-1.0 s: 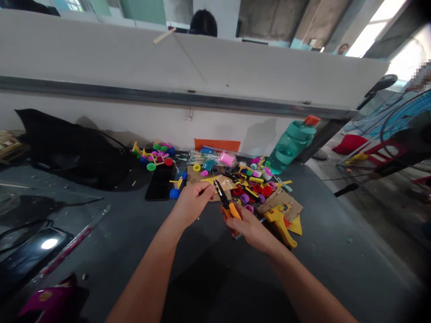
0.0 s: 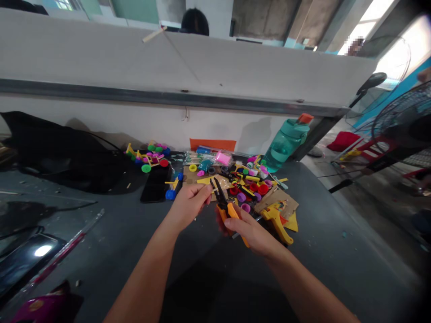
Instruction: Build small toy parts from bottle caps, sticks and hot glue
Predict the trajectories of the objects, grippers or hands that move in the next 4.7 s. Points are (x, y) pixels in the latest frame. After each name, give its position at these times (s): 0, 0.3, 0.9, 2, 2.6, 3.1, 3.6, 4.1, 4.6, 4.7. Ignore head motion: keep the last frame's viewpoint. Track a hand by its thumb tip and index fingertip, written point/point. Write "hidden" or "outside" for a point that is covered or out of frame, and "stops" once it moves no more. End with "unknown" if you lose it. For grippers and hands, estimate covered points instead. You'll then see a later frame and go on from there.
orange-handled wire stripper pliers: (224, 203) (224, 203) (228, 209) (205, 239) (208, 237) (208, 237) (208, 237) (208, 237) (205, 237) (205, 237)
small thin white stick: (213, 189) (214, 190) (212, 187) hidden (218, 187) (229, 194) (231, 196) (234, 198) (207, 181) (205, 180)
left hand: (211, 186)/(207, 204) (214, 189)/(209, 204) (208, 184)/(208, 203) (199, 195)/(197, 197) (215, 191)/(212, 200) (227, 198)/(223, 209) (229, 201)/(224, 212) (232, 205)/(229, 218) (204, 187)/(202, 200) (202, 186)/(200, 199)
right hand: (225, 223)/(218, 215) (225, 223)/(220, 215) (229, 234)/(219, 220) (208, 250)/(208, 224) (223, 206)/(222, 194) (230, 199)/(230, 199) (231, 198)/(231, 201) (233, 197)/(234, 203) (211, 267)/(207, 228) (212, 261)/(206, 229)

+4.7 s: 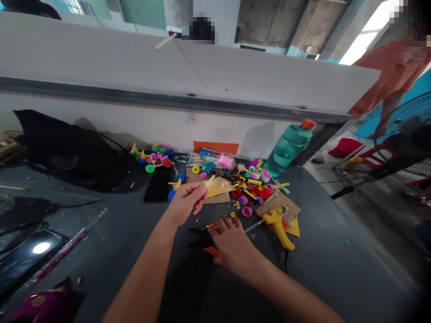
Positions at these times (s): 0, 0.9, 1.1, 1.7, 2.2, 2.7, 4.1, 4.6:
orange-handled wire stripper pliers: (207, 239) (240, 200) (253, 192) (263, 192) (264, 195) (260, 191) (224, 211) (223, 210)
small thin white stick: (209, 181) (205, 184) (224, 197) (238, 204) (238, 204) (237, 202) (210, 186) (209, 186)
left hand: (207, 188)/(204, 200) (202, 190)/(194, 206) (219, 202)/(211, 216) (231, 207)/(222, 209) (231, 206)/(222, 208) (236, 202)/(234, 214) (207, 189)/(201, 200) (207, 189)/(201, 200)
right hand: (213, 264)/(208, 231) (241, 224)/(233, 215) (243, 214)/(238, 205) (238, 206)/(244, 197) (239, 204)/(243, 199) (240, 201)/(246, 196) (219, 226)/(223, 227) (219, 226)/(224, 227)

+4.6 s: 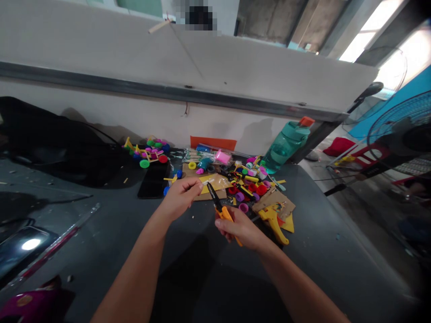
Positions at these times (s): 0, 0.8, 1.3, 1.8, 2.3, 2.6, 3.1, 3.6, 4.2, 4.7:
left hand: (203, 185)/(196, 196) (204, 185)/(196, 197) (204, 183)/(205, 194) (206, 185)/(204, 193) (206, 185)/(204, 192) (206, 182)/(204, 190) (206, 185)/(203, 192) (206, 185)/(203, 192) stops

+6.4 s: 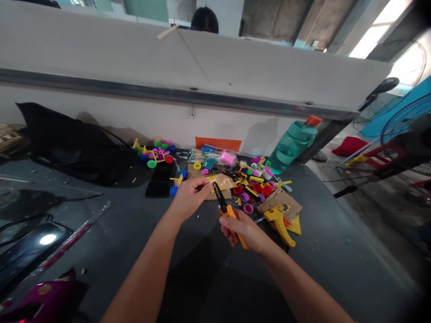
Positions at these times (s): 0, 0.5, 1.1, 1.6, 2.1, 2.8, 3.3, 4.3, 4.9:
orange-handled wire stripper pliers: (224, 205) (223, 205) (214, 218) (219, 225) (219, 225) (219, 225) (219, 225) (213, 213) (220, 208)
small thin white stick: (213, 182) (213, 180) (211, 177) (233, 192) (231, 203) (232, 203) (232, 203) (208, 182) (210, 184)
left hand: (212, 185)/(209, 194) (212, 183)/(210, 195) (209, 180)/(209, 189) (233, 195)/(229, 207) (230, 203)/(229, 217) (232, 206)/(230, 220) (233, 205)/(231, 218) (202, 186)/(199, 198) (204, 188)/(198, 199)
right hand: (219, 218)/(223, 225) (219, 218)/(222, 224) (213, 220)/(218, 202) (236, 196)/(233, 193) (234, 199)/(232, 201) (235, 199)/(233, 201) (235, 200)/(233, 203) (218, 230)/(218, 206) (222, 229)/(217, 224)

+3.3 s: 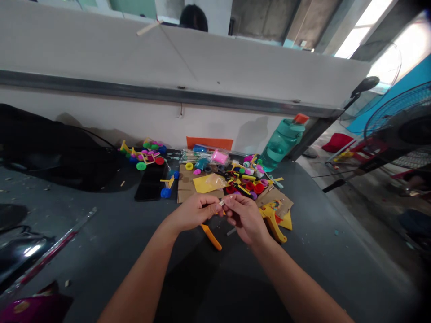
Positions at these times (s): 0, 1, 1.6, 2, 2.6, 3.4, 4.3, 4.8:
orange-handled wire stripper pliers: (207, 228) (204, 214) (209, 209) (210, 209) (210, 210) (216, 203) stops
small thin white stick: (222, 203) (197, 183) (199, 185) (199, 186) (199, 189) hidden (204, 187) (205, 187)
left hand: (223, 206)/(221, 218) (191, 187)/(189, 200) (193, 189)/(188, 201) (194, 190)/(188, 202) (195, 191)/(190, 203) (189, 193)/(184, 198) (204, 188)/(197, 201) (206, 189)/(199, 203)
right hand: (225, 200)/(224, 203) (210, 231)/(210, 207) (213, 230)/(208, 225) (214, 230)/(208, 224) (214, 229)/(210, 228) (218, 219)/(215, 216) (213, 224)/(211, 219) (212, 218)/(211, 217)

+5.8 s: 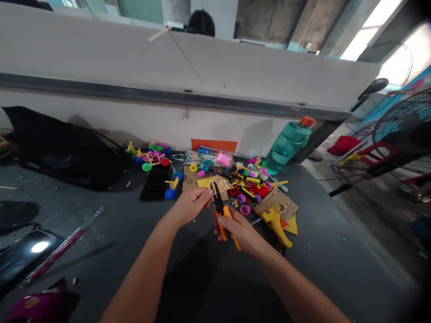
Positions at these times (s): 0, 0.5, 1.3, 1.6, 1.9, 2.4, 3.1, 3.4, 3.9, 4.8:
left hand: (213, 191)/(207, 208) (214, 193)/(207, 209) (216, 193)/(211, 209) (215, 193)/(209, 206) (214, 195)/(206, 207) (214, 198)/(209, 208) stops
right hand: (218, 218)/(215, 218) (217, 218)/(215, 218) (220, 219)/(218, 221) (218, 217)/(218, 219) (218, 219)/(218, 219) (218, 218)/(217, 218) (221, 228)/(219, 226) (219, 228)/(217, 227) (218, 221)/(217, 215) (220, 226)/(223, 204)

